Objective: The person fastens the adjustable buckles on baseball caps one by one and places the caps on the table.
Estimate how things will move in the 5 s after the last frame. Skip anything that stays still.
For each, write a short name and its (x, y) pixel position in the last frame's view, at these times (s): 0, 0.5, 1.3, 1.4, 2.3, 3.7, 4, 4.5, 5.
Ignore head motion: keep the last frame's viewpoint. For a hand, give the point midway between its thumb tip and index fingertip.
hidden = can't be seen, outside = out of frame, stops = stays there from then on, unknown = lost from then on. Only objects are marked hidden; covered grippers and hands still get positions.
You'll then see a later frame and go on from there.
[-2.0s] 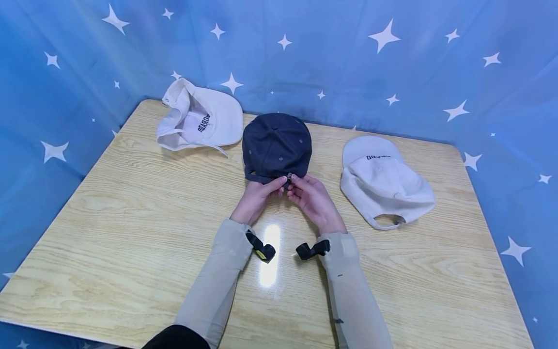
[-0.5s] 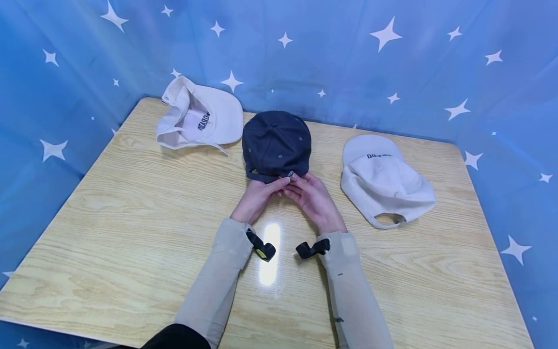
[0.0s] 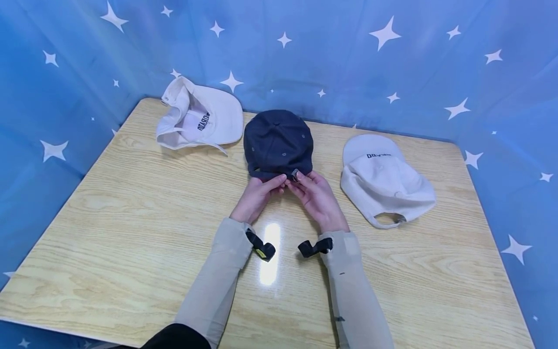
left hand: (291, 176) (290, 175) (288, 174) (288, 174) (288, 174) (284, 168) (284, 167) (287, 169) (288, 169)

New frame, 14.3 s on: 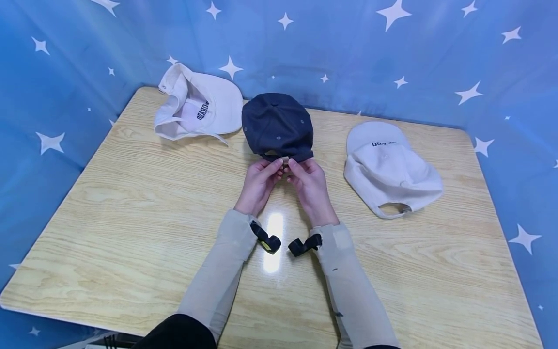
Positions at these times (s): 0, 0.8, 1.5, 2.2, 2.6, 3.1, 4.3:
navy baseball cap: (277, 127) (286, 127) (291, 132) (303, 150) (311, 149) stops
left hand: (288, 161) (276, 153) (273, 147) (276, 147) (282, 146) (292, 141) (295, 142)
right hand: (298, 160) (313, 156) (330, 149) (342, 154) (345, 155) (349, 153) (351, 156)

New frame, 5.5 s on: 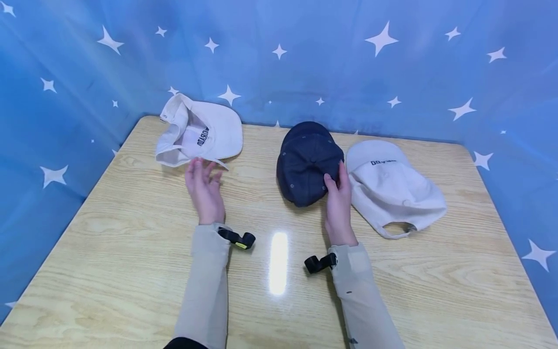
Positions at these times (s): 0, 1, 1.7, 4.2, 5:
navy baseball cap: (310, 164) (297, 164) (274, 165) (266, 159) (237, 154)
white baseball cap with bold black lettering: (198, 131) (195, 131) (175, 120) (342, 170) (305, 155)
left hand: (205, 160) (178, 160) (156, 153) (302, 158) (269, 153)
right hand: (342, 167) (323, 173) (300, 177) (387, 167) (355, 161)

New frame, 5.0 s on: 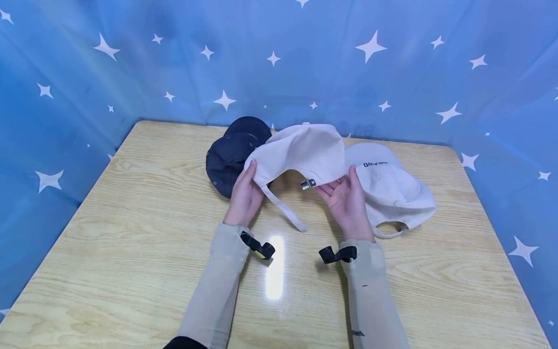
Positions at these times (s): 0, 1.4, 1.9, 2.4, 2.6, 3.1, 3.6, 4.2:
left hand: (265, 156) (288, 164) (322, 188) (320, 190) (319, 191) (313, 187) (304, 184) (291, 188)
right hand: (348, 163) (339, 168) (337, 166) (335, 170) (330, 175) (320, 182) stops

